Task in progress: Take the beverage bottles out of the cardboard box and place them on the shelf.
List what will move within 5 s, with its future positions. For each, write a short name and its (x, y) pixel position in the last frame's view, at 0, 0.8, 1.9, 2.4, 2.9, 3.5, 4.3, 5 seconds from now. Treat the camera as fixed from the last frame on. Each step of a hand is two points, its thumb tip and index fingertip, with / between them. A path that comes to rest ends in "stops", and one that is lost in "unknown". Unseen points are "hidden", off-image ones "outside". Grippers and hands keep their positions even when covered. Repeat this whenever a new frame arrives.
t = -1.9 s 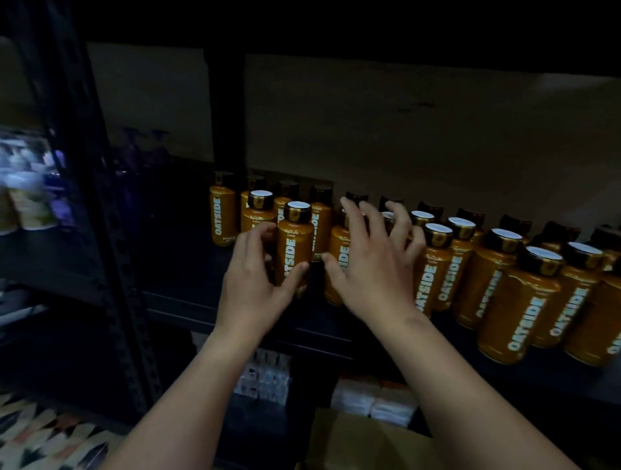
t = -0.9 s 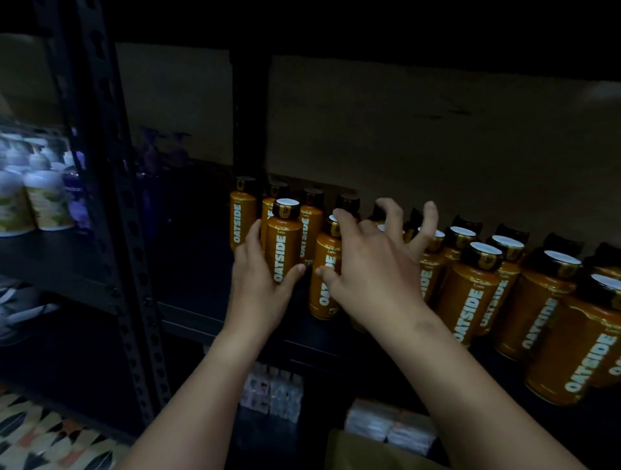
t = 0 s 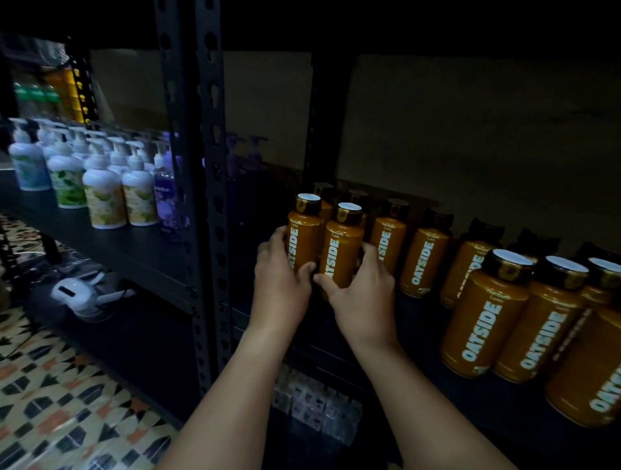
brown Oatside bottle: (482, 315) (482, 315) (482, 315) (482, 315) (496, 308) (429, 287) (386, 261) (381, 258)
brown Oatside bottle: (539, 320) (539, 320) (539, 320) (539, 320) (566, 323) (499, 313) (433, 276) (429, 272)
left hand: (311, 262)/(285, 222) (307, 263)/(277, 221) (305, 263)/(276, 222) (311, 257)/(286, 219) (527, 327)/(477, 256) (445, 318)/(420, 250) (396, 294)/(368, 243) (396, 293)/(370, 243)
right hand: (314, 277)/(356, 240) (317, 282)/(354, 239) (320, 284)/(356, 237) (338, 300)/(371, 252) (570, 297)/(592, 229) (500, 290)/(505, 230) (409, 304)/(450, 261) (406, 303)/(445, 262)

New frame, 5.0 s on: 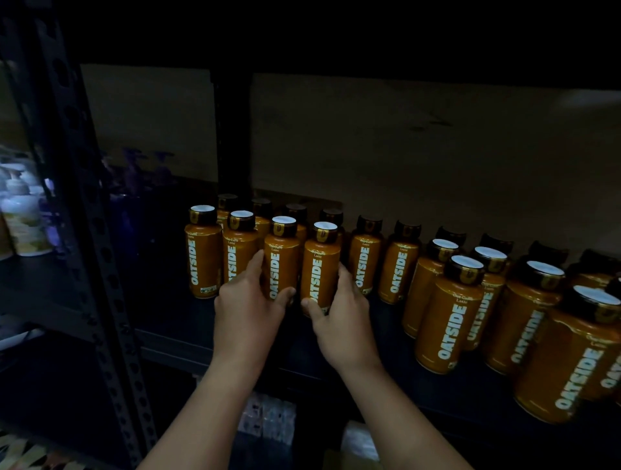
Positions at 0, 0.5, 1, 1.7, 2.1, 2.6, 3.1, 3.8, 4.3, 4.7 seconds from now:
brown Oatside bottle: (427, 286) (427, 286) (427, 286) (427, 286) (427, 286) (442, 289) (432, 289) (369, 282) (367, 276) (365, 274)
brown Oatside bottle: (450, 314) (450, 314) (450, 314) (450, 314) (450, 314) (475, 319) (485, 323) (427, 298) (408, 285) (405, 281)
left hand: (294, 289)/(267, 247) (294, 291)/(269, 253) (292, 290)/(268, 256) (292, 281)/(273, 266) (368, 301)/(366, 284) (433, 302)/(414, 261) (430, 308)/(408, 258) (371, 305)/(349, 263) (380, 306)/(355, 266) (375, 304)/(351, 284)
right hand: (305, 297)/(337, 256) (303, 298)/(337, 256) (303, 298)/(336, 257) (310, 309)/(347, 261) (434, 308)/(445, 283) (462, 313)/(500, 261) (472, 315)/(520, 260) (405, 311)/(471, 253) (391, 299)/(441, 254) (385, 309)/(437, 262)

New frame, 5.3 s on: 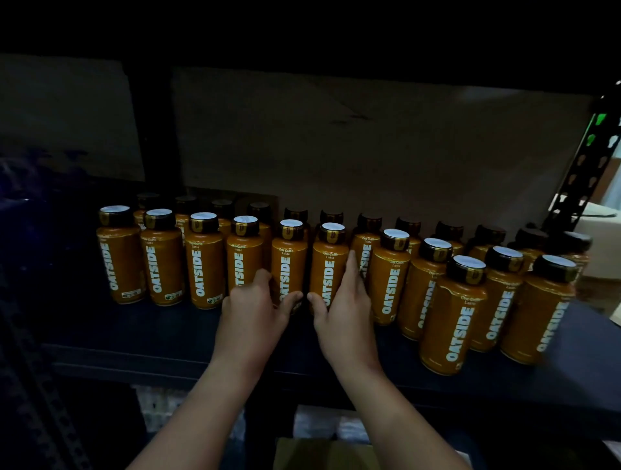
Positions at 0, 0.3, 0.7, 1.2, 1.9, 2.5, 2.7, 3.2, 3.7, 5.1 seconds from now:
brown Oatside bottle: (388, 277) (388, 277) (388, 277) (388, 277) (388, 277) (388, 277) (388, 277) (388, 277) (389, 271) (373, 272)
brown Oatside bottle: (422, 289) (422, 289) (422, 289) (422, 289) (422, 289) (422, 289) (422, 289) (422, 289) (429, 281) (419, 276)
brown Oatside bottle: (453, 315) (453, 315) (453, 315) (451, 306) (619, 336) (599, 316) (603, 317) stops
left hand: (301, 292)/(276, 279) (300, 292)/(275, 279) (293, 294)/(272, 288) (388, 371)/(378, 339) (494, 401)/(484, 365) (501, 400)/(487, 361) (501, 401)/(486, 363) (407, 291)/(388, 261) (402, 284)/(375, 240) (393, 292)/(360, 249)
right hand: (311, 291)/(355, 245) (311, 291)/(356, 244) (318, 309)/(355, 260) (419, 326)/(494, 273) (591, 349)/outside (573, 331)/outside (575, 330)/outside (467, 315)/(505, 275) (407, 308)/(461, 252) (401, 303)/(445, 251)

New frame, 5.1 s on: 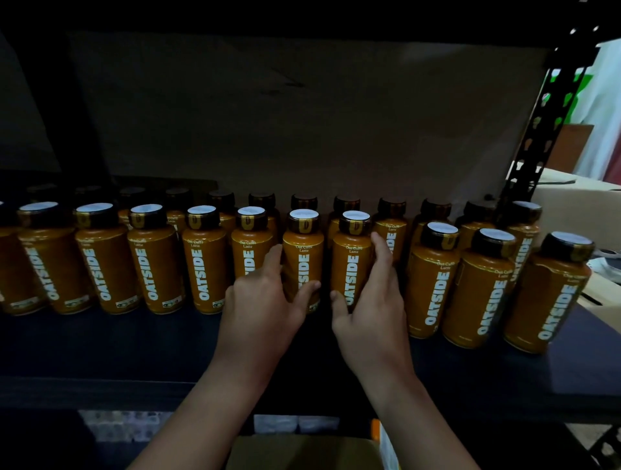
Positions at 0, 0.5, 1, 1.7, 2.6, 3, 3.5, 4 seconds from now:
brown Oatside bottle: (431, 281) (431, 281) (431, 281) (431, 281) (408, 264) (402, 261) (397, 261) (396, 261)
brown Oatside bottle: (479, 289) (479, 289) (479, 289) (479, 289) (450, 268) (445, 264) stops
left hand: (321, 281)/(285, 234) (315, 282)/(286, 240) (314, 280)/(285, 238) (415, 275)/(391, 243) (419, 291)/(384, 240) (413, 292)/(380, 243) (409, 293)/(377, 244) (408, 292)/(376, 242)
right hand: (333, 292)/(376, 231) (333, 293)/(374, 231) (334, 292)/(374, 230) (469, 293)/(511, 251) (436, 294)/(492, 231) (435, 290)/(483, 230) stops

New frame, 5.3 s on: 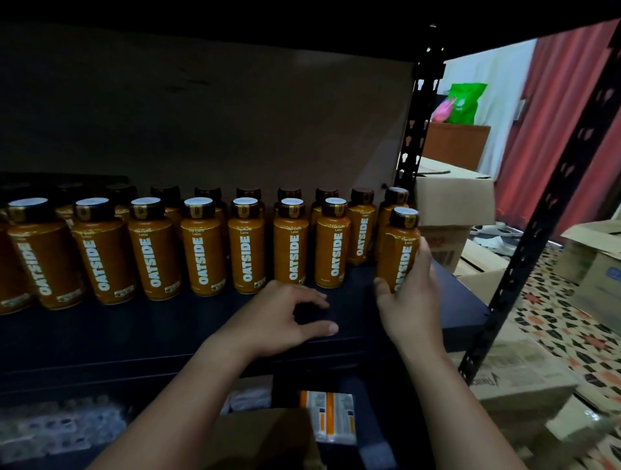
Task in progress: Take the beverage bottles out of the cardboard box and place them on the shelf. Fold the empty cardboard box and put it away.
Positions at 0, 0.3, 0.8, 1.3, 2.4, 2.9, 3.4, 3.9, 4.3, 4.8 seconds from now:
brown Oatside bottle: (398, 252) (374, 245) (372, 242) (373, 241) (373, 258) stops
cardboard box: (260, 442) (260, 442) (260, 442) (260, 442) outside outside outside outside outside outside
left hand: (337, 324)/(333, 298) (337, 324)/(331, 297) (335, 324)/(331, 296) (336, 323)/(331, 296) outside/(136, 450) outside outside outside outside outside/(126, 466)
right hand: (377, 278)/(420, 233) (359, 267)/(391, 224) (356, 263)/(391, 221) (356, 262)/(390, 222) outside/(306, 454) outside outside outside/(388, 441) outside outside/(306, 428)

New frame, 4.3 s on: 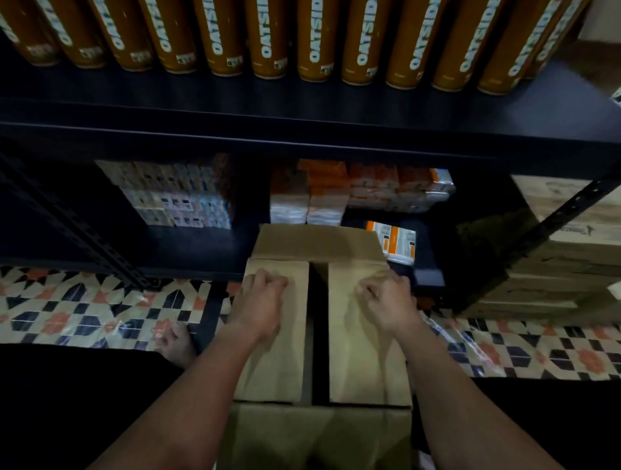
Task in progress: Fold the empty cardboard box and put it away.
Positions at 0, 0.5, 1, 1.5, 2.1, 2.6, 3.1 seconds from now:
cardboard box: (318, 341) (316, 336) (315, 343) (315, 365) (309, 371) (309, 337) (311, 329)
left hand: (282, 295)/(286, 281) (289, 278)/(237, 234) (277, 282)/(259, 257) (256, 329)/(252, 295) (214, 427)/(254, 332) (253, 349)/(221, 301) (292, 309)/(278, 272)
right hand: (354, 286)/(356, 296) (351, 276)/(379, 237) (390, 259)/(380, 257) (368, 316)/(371, 289) (369, 318)/(375, 285) (371, 288)/(370, 289) (339, 291)/(351, 267)

